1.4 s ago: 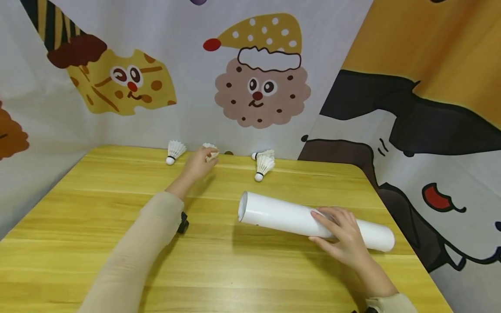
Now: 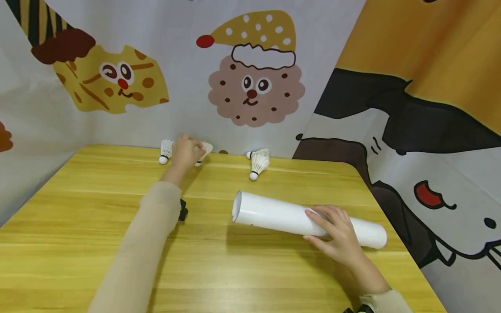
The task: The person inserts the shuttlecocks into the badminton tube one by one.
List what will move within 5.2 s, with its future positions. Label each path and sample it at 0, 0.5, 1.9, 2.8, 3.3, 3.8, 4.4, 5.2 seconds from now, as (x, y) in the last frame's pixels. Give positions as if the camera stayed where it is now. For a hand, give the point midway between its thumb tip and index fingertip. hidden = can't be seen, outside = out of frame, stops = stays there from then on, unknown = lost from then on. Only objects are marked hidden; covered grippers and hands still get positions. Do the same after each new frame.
white feather shuttlecock: (203, 152) (210, 162) (242, 194) (241, 201) (241, 203) (242, 201) (239, 203) (237, 205)
left hand: (204, 151) (210, 158) (242, 200) (244, 210) (244, 212) (243, 208) (214, 180) (174, 146)

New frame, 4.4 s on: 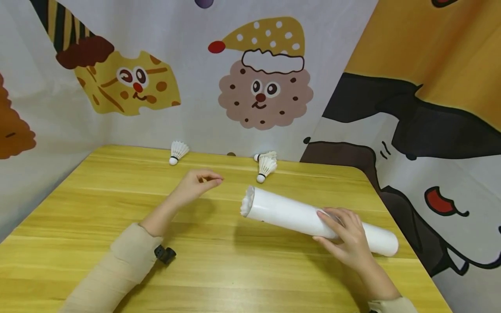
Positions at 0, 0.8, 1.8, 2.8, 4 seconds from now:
white feather shuttlecock: (178, 152) (180, 150) (181, 149) (181, 160) (204, 164)
left hand: (222, 181) (184, 147) (179, 148) (184, 158) (207, 163)

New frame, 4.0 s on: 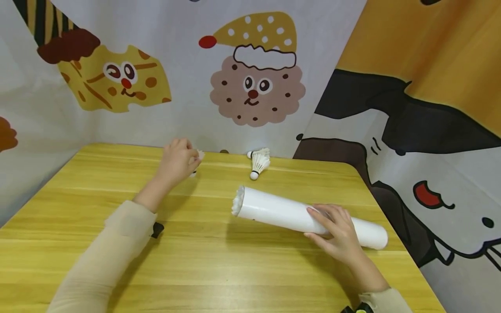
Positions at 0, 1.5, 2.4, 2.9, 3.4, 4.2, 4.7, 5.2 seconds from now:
white feather shuttlecock: (196, 162) (229, 181) (243, 191) (241, 194) hidden hidden hidden hidden
left hand: (200, 161) (225, 184) (243, 199) (244, 205) (244, 213) (247, 209) (244, 182) (250, 163)

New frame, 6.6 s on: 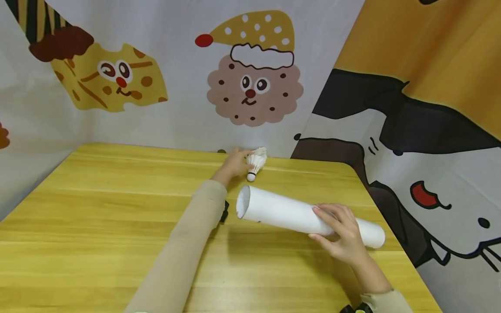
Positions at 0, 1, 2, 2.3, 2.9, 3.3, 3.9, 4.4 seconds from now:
white badminton tube: (310, 218) (311, 220) (318, 215) stops
white feather shuttlecock: (254, 166) (246, 163) (234, 161) (242, 173) (252, 184) (252, 186) (251, 191) (250, 193)
left hand: (255, 159) (238, 158) (221, 161) (228, 171) (248, 191) (251, 196) (253, 202) (253, 204)

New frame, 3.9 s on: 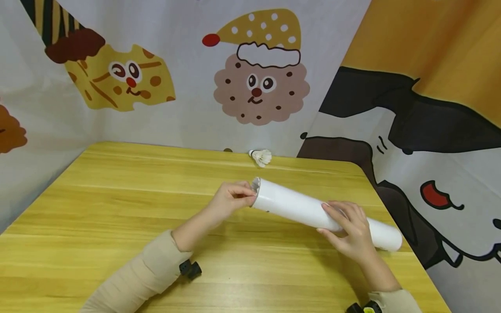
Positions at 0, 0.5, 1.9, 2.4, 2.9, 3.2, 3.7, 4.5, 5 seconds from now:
left hand: (259, 200) (259, 202) (261, 160) (264, 161) (261, 161) (260, 160) (264, 161) (254, 162) (252, 160)

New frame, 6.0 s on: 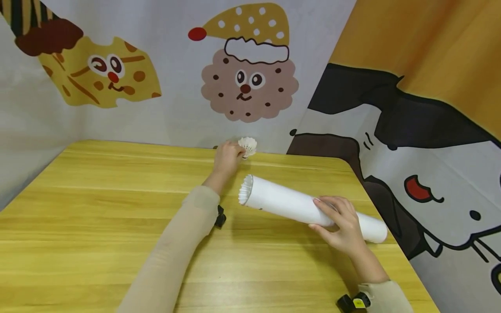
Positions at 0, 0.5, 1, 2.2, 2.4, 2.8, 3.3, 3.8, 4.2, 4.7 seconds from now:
white feather shuttlecock: (247, 147) (247, 146) (243, 144) (227, 172) (231, 182) (240, 188) (240, 190) (237, 193) (237, 194) hidden
left hand: (246, 152) (245, 151) (242, 149) (215, 175) (220, 186) (232, 196) (240, 199) (243, 202) (243, 205) (244, 207)

